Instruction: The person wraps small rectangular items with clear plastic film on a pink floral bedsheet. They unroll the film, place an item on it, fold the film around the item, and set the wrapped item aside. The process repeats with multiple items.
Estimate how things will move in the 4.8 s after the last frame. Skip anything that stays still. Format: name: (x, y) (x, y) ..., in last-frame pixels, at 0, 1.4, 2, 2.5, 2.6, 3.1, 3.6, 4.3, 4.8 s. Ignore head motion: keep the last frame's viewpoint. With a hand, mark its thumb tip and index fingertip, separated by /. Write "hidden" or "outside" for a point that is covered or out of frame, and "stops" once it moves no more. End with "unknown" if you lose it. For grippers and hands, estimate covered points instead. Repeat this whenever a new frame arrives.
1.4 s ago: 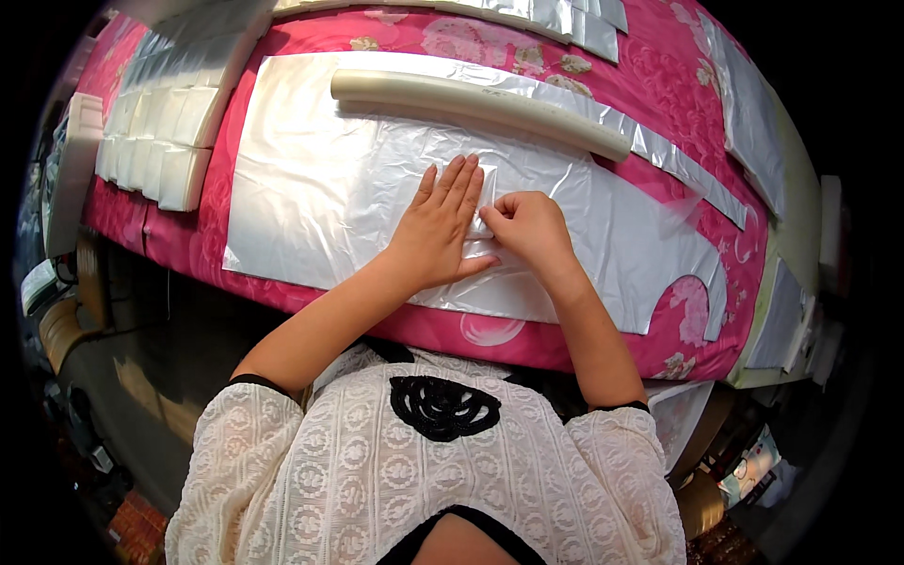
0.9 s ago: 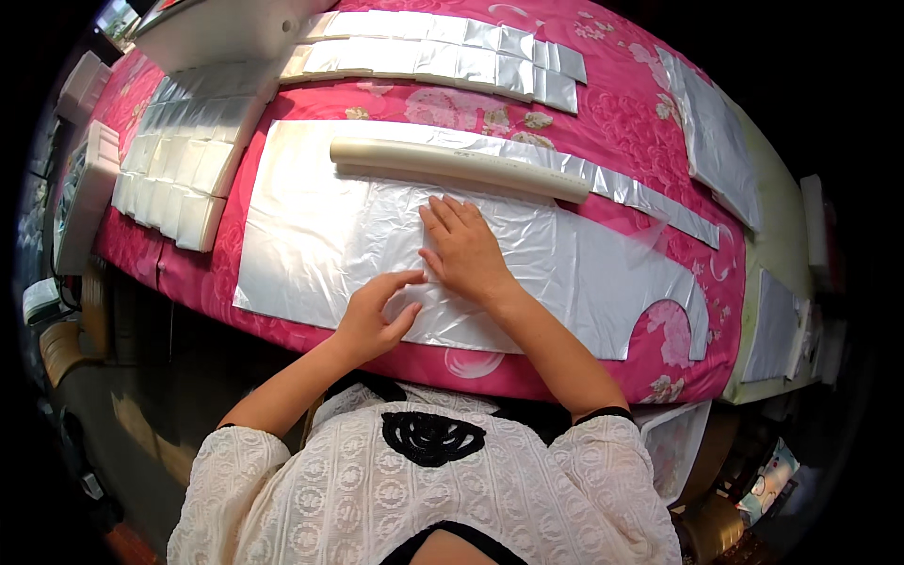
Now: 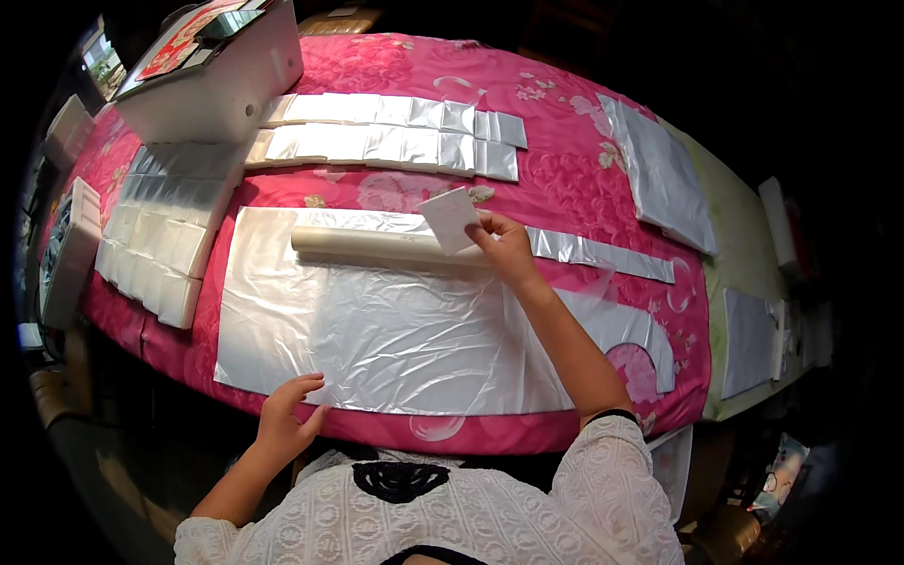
cream plastic tube: (403, 247) (475, 343) (480, 346) stops
translucent white plastic bag: (449, 220) (517, 167) stops
translucent white plastic bag: (395, 314) (395, 314) (421, 309) (422, 315) (424, 316) (427, 315) (437, 313) (408, 315) (386, 310)
left hand: (326, 411)/(321, 386) (477, 403)/(490, 347) (486, 368)/(490, 350) (473, 379)/(482, 364) (477, 373)/(488, 363) (453, 377)/(445, 371) (453, 355)/(453, 357) (290, 307)/(286, 313) (436, 354)/(449, 316)
right hand: (465, 234)/(466, 229) (639, 337)/(647, 322) (500, 392)/(514, 375) (596, 372)/(599, 370) (572, 374)/(575, 370) (460, 401)/(468, 382) (674, 369)/(674, 368) (475, 450)/(496, 452) (472, 453)/(490, 453)

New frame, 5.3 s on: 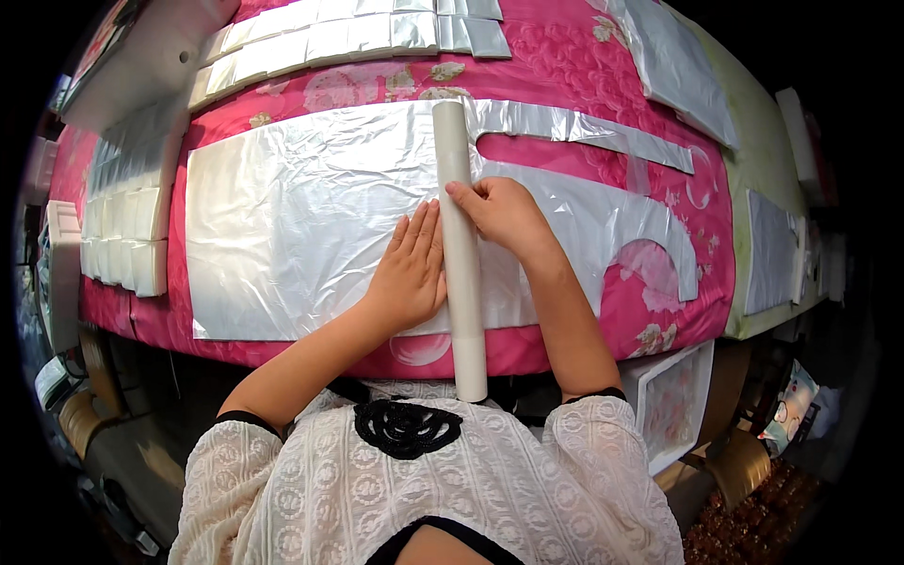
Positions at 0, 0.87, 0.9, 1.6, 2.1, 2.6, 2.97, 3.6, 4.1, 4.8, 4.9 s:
cream plastic tube: (462, 246) (463, 249) (463, 249) (463, 249) (463, 249) (403, 257) (277, 265) (212, 274) (251, 260) (318, 268) (325, 282)
translucent white plastic bag: (374, 219) (384, 215) (385, 215) (368, 219) (344, 227) (289, 233) (228, 250) (212, 269) (242, 245) (318, 251) (326, 271)
left hand: (443, 268)/(440, 215) (437, 267)/(440, 213) (436, 265)/(439, 211) (313, 225)/(313, 205) (224, 258)/(219, 245) (167, 297)/(159, 283) (195, 337)/(181, 316) (257, 376)/(231, 347) (278, 392)/(301, 340) (293, 332)/(336, 334) (293, 360)/(334, 361)
right hand: (449, 189)/(469, 210) (728, 128)/(714, 114) (729, 120)/(713, 104) (657, 108)/(639, 75) (552, 208)/(560, 176) (362, 332)/(331, 269) (291, 292)/(258, 260) (193, 253)/(203, 193) (198, 220)/(217, 187) (288, 218)/(313, 195) (331, 167)/(351, 154)

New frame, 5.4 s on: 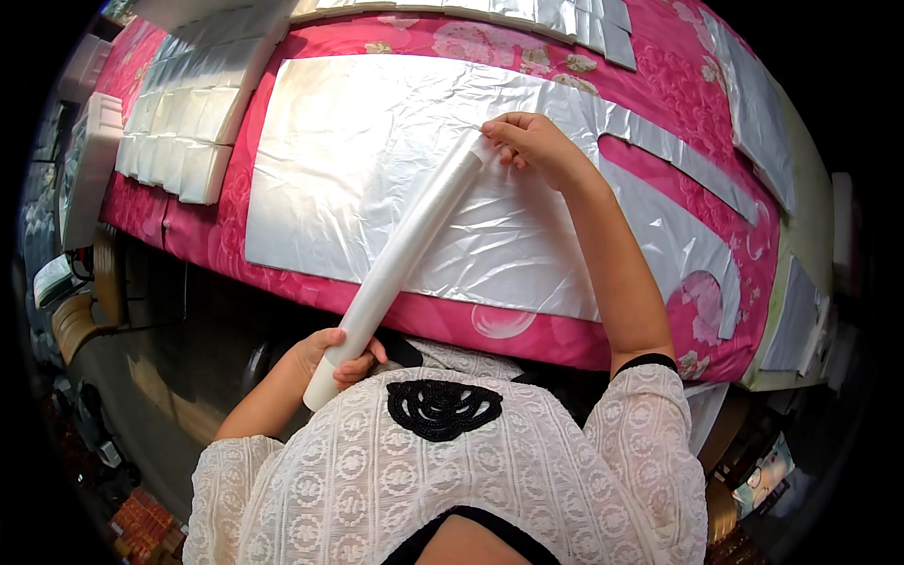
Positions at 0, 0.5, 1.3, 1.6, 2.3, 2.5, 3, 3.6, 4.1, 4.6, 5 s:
cream plastic tube: (397, 263) (393, 268) (454, 234) (457, 230) (483, 128) (508, 80) (497, 97) stops
translucent white plastic bag: (412, 237) (431, 214) (482, 189) (483, 184) (469, 189) (469, 195) (461, 249) (469, 245) (475, 179) (472, 180) (473, 214)
left hand: (335, 327)/(382, 359) (327, 354)/(374, 359) (407, 247)/(422, 209) (450, 335)/(477, 277) (462, 345)/(482, 294) (454, 344)/(476, 299) (438, 328)/(435, 304) (440, 237)/(459, 206) (474, 257)/(467, 191) (448, 221)/(458, 197) (446, 272)/(456, 252)
right hand: (485, 126)/(484, 139) (515, 108)/(514, 114) (526, 89)/(527, 90) (527, 95)/(527, 96) (519, 146)/(500, 114) (538, 97)/(525, 65) (488, 257)/(460, 228) (491, 227)/(484, 212) (487, 197)/(495, 199) (494, 203)/(484, 160) (494, 231)/(479, 217)

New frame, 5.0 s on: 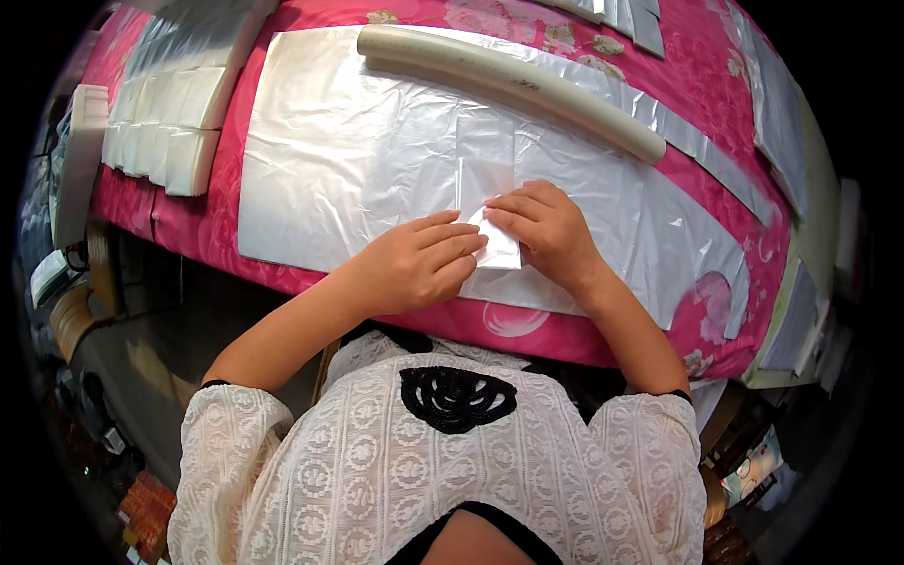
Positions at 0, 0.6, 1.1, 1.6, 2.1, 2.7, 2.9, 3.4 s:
translucent white plastic bag: (487, 205) (470, 196) (478, 191) (480, 199) (463, 187) (406, 272) (582, 46) (644, 3)
left hand: (456, 267)/(468, 248) (448, 218)/(428, 167) (494, 248)/(491, 177) (508, 246)/(466, 147) (402, 298)/(413, 293) (375, 296)/(373, 280) (382, 281)/(387, 259) (383, 270)/(394, 259)
right hand: (509, 223)/(493, 209) (495, 205)/(498, 210) (488, 192)/(507, 217) (493, 211)/(516, 206) (419, 214)/(422, 151) (423, 266)/(427, 253) (601, 54)/(598, 53) (654, 9)/(670, 12)

